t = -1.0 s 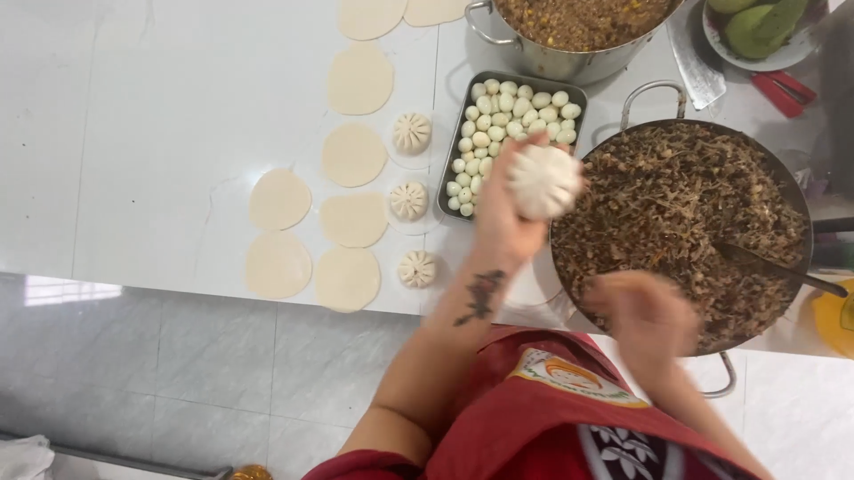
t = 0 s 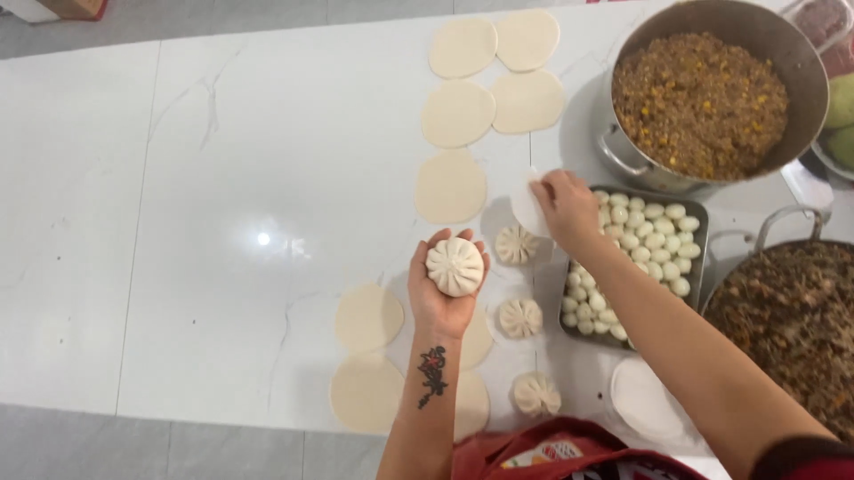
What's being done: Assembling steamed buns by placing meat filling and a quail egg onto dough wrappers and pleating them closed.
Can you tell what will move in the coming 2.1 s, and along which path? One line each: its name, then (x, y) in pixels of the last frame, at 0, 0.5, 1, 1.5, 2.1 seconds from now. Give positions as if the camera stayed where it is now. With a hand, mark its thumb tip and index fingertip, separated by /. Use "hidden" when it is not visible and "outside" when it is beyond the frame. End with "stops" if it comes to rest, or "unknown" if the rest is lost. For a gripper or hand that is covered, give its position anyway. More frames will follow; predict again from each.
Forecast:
pleated white bun: (454, 265) (496, 200) (515, 158) (514, 153) hidden
round white paper liner: (530, 207) (522, 165) (522, 165) hidden hidden
flat round dough wrapper: (527, 101) (527, 101) (527, 101) (527, 104) (524, 197)
left hand: (424, 245)/(446, 231) (474, 171)/(501, 169) (498, 143)/(500, 142) (518, 146)/(492, 138) (488, 183)/(504, 170)
right hand: (536, 189)/(548, 193) (502, 223)/(507, 162) (512, 192)/(522, 142) (539, 97)/(566, 101) (546, 148)/(560, 128)

